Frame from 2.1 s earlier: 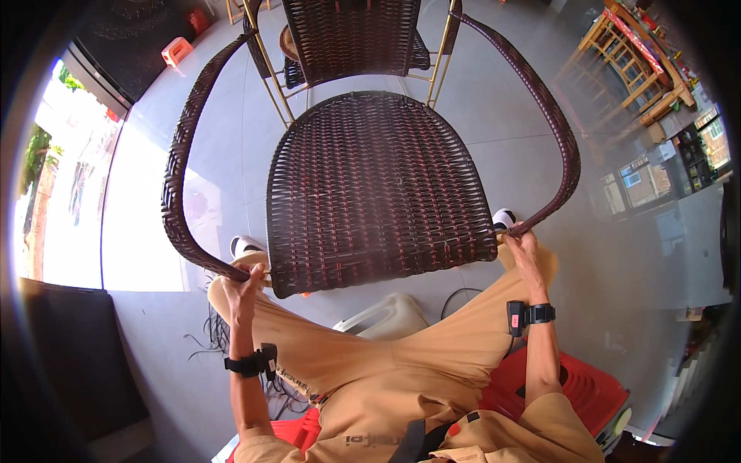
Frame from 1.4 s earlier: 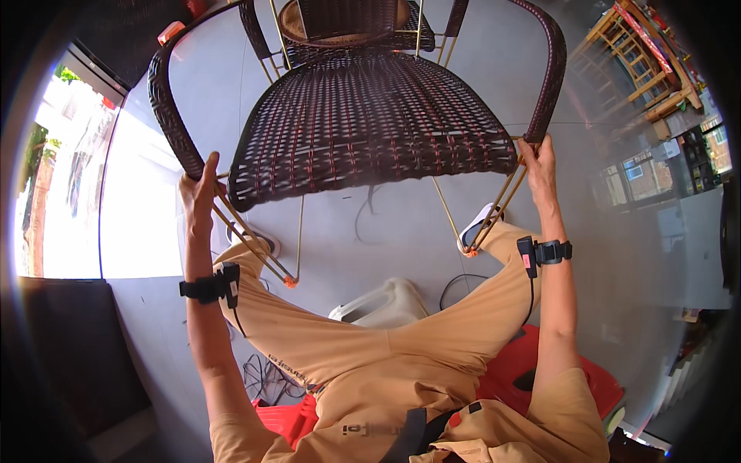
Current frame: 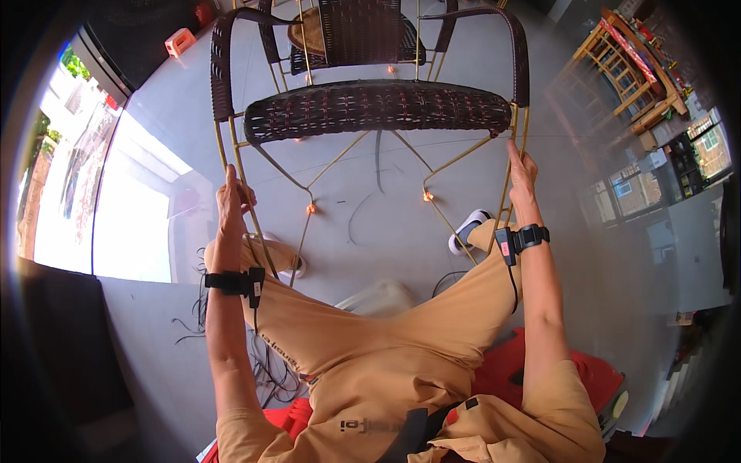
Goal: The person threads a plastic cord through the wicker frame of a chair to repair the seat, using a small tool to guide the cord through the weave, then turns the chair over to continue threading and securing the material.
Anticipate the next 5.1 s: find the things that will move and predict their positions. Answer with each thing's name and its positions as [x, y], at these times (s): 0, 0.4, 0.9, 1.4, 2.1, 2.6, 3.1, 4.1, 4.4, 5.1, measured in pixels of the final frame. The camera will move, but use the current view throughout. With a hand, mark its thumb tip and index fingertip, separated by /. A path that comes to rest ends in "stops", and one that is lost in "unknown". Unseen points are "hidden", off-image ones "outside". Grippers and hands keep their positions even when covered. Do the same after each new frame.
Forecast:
dark brown wicker chair with gold metal frame: [376, 106] [376, 108] [384, 109] [405, 108] stops
dark plastic weaving cord: [379, 156] [379, 156] [379, 156] [383, 147] [387, 146] [399, 137] [397, 136] [393, 137] stops
left hand: [230, 164]/[244, 191] [232, 164]/[244, 191] [350, 175]/[352, 165] [391, 198]/[397, 195] [384, 148]/[386, 142] [386, 131]/[393, 123] [388, 127]/[387, 121] [383, 129]/[387, 122] [388, 127]/[392, 129] [392, 136]/[395, 137]
right hand: [509, 140]/[512, 158] [513, 137]/[514, 155] [516, 134]/[531, 132] [402, 185]/[387, 176] [406, 152]/[406, 144] [411, 146]/[415, 143] [410, 145]/[409, 143] [411, 141]/[409, 146] [407, 141]/[412, 149] [396, 156]/[395, 150]

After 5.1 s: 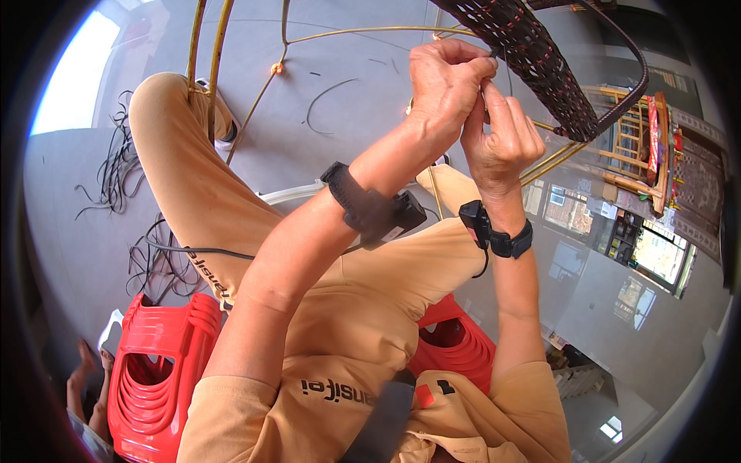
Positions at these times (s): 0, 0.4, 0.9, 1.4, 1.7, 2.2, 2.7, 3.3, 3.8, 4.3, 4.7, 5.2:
dark plastic weaving cord: [500, 67] [502, 70] [505, 75] [505, 76] [505, 77] [508, 79] [511, 80] [508, 82] [506, 81] [496, 83] [507, 79] [507, 79]
right hand: [479, 86]/[485, 81] [479, 93]/[482, 78] [478, 98]/[483, 80] [477, 99]/[483, 81] [474, 99]/[481, 80] [475, 104]/[480, 84] [480, 109]/[489, 90] [480, 114]/[488, 93] [478, 119]/[483, 96] [487, 113]/[500, 91] [485, 97]/[492, 85] [477, 102]/[486, 92]

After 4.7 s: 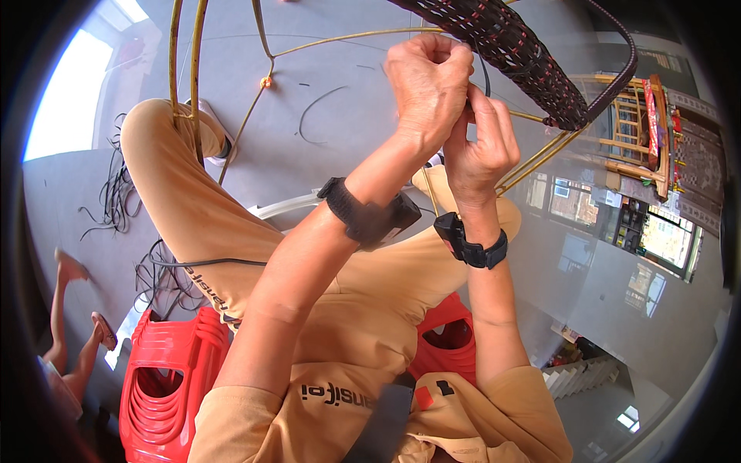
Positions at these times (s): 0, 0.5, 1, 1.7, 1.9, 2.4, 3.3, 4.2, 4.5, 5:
dark plastic weaving cord: [484, 74] [484, 75] [483, 76] [478, 70] [469, 63] [455, 66] [458, 55] [468, 56] [466, 60] [476, 61]
left hand: [461, 50]/[460, 60] [467, 52]/[465, 59] [465, 49]/[465, 57] [444, 42]/[461, 38] [449, 59]/[455, 59] [444, 44]/[445, 37] [461, 43]/[464, 36] [468, 39]/[475, 36] [473, 39]/[478, 32] [478, 40]/[481, 33]
right hand: [462, 96]/[467, 83] [455, 101]/[462, 91] [454, 99]/[462, 89] [475, 90]/[477, 85] [460, 84]/[462, 82] [462, 103]/[467, 80] [453, 107]/[454, 90] [482, 97]/[484, 75] [481, 68]/[468, 49] [502, 71]/[485, 54]

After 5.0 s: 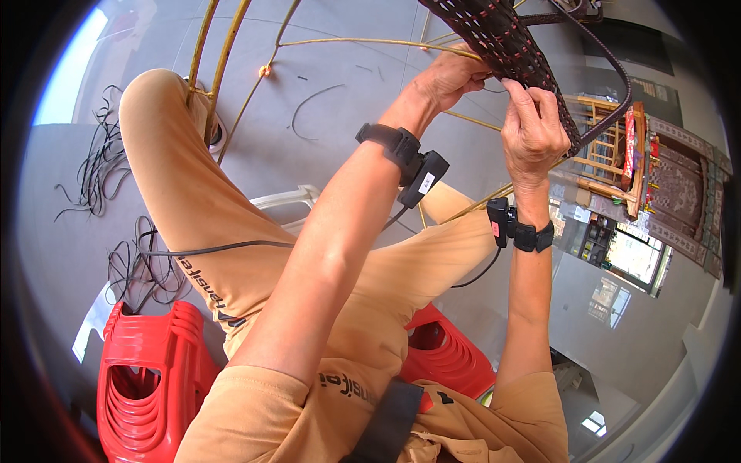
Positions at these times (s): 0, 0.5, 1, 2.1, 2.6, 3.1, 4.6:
dark plastic weaving cord: [494, 86] [489, 79] [492, 84] [460, 78] [457, 71] [474, 77] [501, 83]
left hand: [498, 66]/[503, 61] [497, 64]/[505, 61] [492, 60]/[499, 59] [456, 58]/[458, 52] [452, 50]/[452, 48] [463, 81]/[462, 74] [495, 93]/[487, 60]
right hand: [516, 99]/[508, 83] [517, 88]/[525, 79] [520, 81]/[528, 77] [483, 73]/[485, 67] [477, 57]/[476, 45] [474, 60]/[472, 45] unknown

